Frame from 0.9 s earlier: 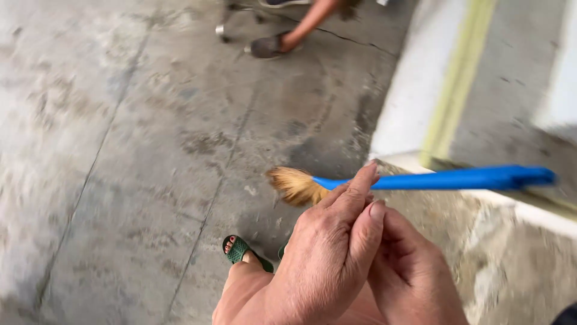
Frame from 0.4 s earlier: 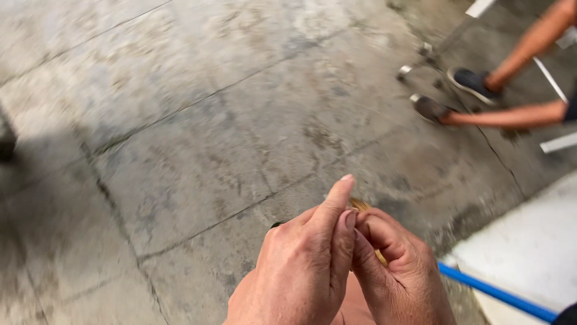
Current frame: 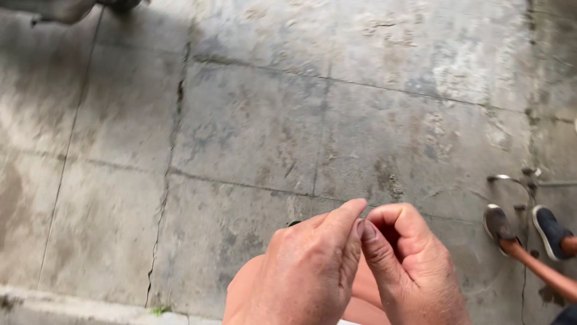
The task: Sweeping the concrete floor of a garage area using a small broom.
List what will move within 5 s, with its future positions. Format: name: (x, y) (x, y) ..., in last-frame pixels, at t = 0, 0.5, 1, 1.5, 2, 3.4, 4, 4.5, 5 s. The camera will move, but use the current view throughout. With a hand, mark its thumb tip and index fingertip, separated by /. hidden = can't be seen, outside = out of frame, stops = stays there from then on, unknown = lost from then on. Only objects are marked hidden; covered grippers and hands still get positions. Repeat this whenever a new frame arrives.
left hand: (356, 237)/(357, 208) outside/(159, 28) outside outside outside outside outside outside outside
right hand: (364, 235)/(361, 231) (224, 66)/(259, 117) outside outside outside outside outside outside outside

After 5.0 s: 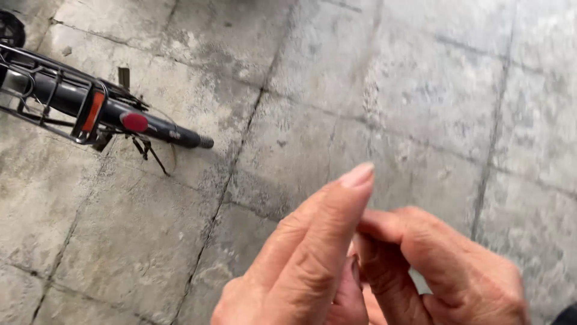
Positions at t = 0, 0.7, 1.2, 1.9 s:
left hand: (390, 262)/(383, 200) outside outside outside
right hand: (360, 239)/(352, 234) outside outside outside

